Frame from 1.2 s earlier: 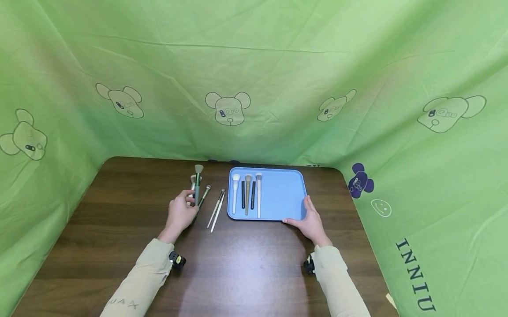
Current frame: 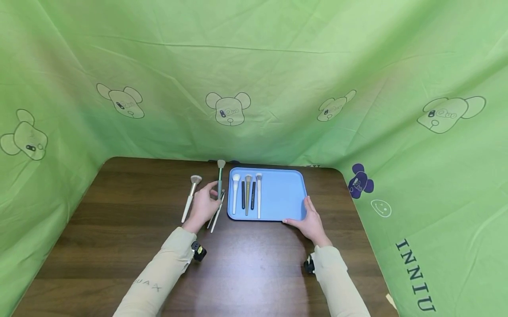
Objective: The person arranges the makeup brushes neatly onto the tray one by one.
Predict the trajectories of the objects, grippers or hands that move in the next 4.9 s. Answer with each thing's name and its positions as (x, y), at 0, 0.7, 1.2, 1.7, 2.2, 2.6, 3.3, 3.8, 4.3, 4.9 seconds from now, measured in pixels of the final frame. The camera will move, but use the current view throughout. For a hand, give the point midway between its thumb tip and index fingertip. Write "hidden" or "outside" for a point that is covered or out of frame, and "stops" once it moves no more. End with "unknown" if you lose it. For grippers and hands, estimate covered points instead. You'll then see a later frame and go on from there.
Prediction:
green-handled makeup brush: (220, 180) (239, 183) (249, 183) (260, 187) (265, 193) stops
left hand: (221, 191) (240, 192) (251, 192) (262, 194) (269, 198) (271, 198) (271, 202) (272, 196) (261, 176) (237, 176)

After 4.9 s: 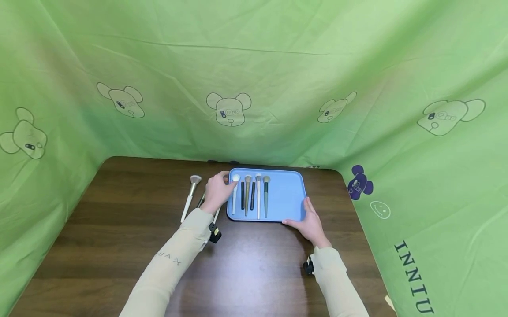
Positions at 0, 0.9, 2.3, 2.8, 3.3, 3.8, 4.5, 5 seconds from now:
white fan-head makeup brush: (189, 198) (189, 198) (190, 197) (188, 191) (189, 187) (197, 186) (207, 183) (216, 182)
left hand: (237, 176) (193, 190) (192, 205) (191, 198) (192, 193) (199, 194) (209, 191) (219, 190)

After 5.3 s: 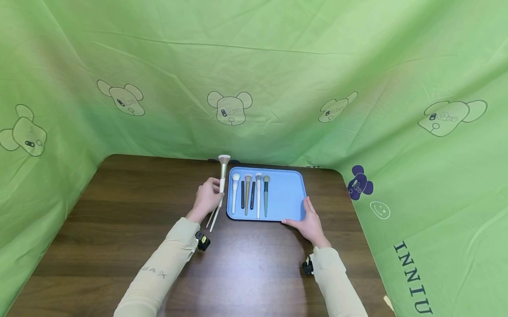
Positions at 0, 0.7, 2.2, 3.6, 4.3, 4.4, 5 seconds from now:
white fan-head makeup brush: (222, 180) (236, 182) (272, 188) (276, 196) stops
left hand: (225, 189) (240, 190) (275, 196) (280, 204) (280, 194) (278, 189) (255, 174)

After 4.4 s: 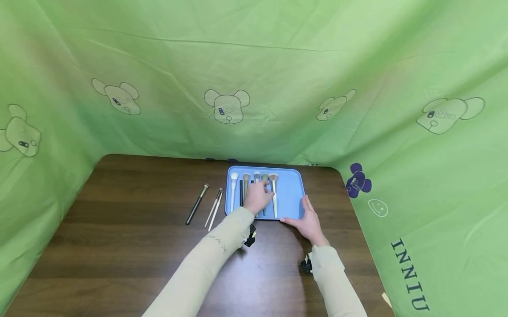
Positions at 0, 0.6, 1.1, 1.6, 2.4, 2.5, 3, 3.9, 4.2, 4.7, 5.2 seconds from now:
slim dark-handled makeup brush: (197, 204) (197, 204) (197, 204) (197, 204) (197, 204) (197, 204) (197, 200) (215, 188) (227, 186) (247, 185) (263, 192)
left hand: (277, 188) (254, 173) (227, 181) (207, 195) (196, 215) (196, 215) (198, 210) (218, 201) (228, 199) (249, 200) (264, 207)

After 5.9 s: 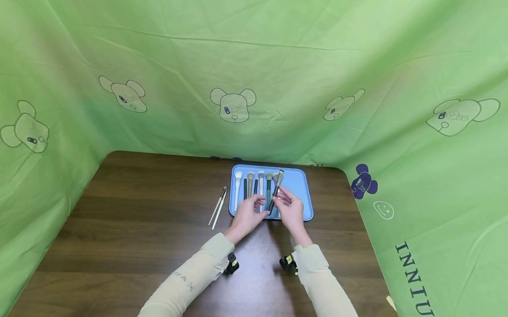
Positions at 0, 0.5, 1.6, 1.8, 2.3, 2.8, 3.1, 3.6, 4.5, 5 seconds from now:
slim dark-handled makeup brush: (275, 193) (282, 196) (292, 196) (293, 196) (290, 197) stops
left hand: (272, 206) (253, 199) (246, 204) (246, 204) unknown
right hand: (282, 193) (289, 198) (299, 196) (300, 195) (296, 196) (293, 196) (292, 197) (292, 197) (299, 193) (302, 194)

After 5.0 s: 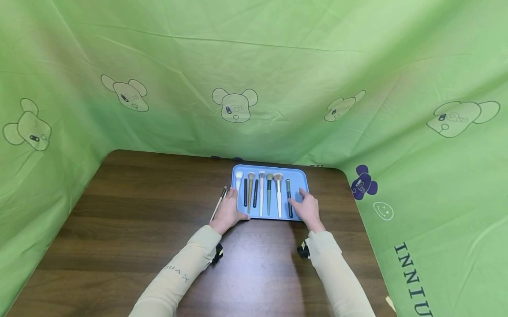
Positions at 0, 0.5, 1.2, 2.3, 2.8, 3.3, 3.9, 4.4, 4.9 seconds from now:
thin white brush with brown tip: (217, 205) (217, 205) (217, 205) (216, 206) (213, 204) (212, 197) (226, 192) (245, 190) (257, 195)
left hand: (247, 204) (247, 204) (246, 203) (216, 212) (215, 212) (217, 207) (230, 202) (245, 203) (257, 204)
right hand: (302, 194) (302, 202) (301, 205) unknown

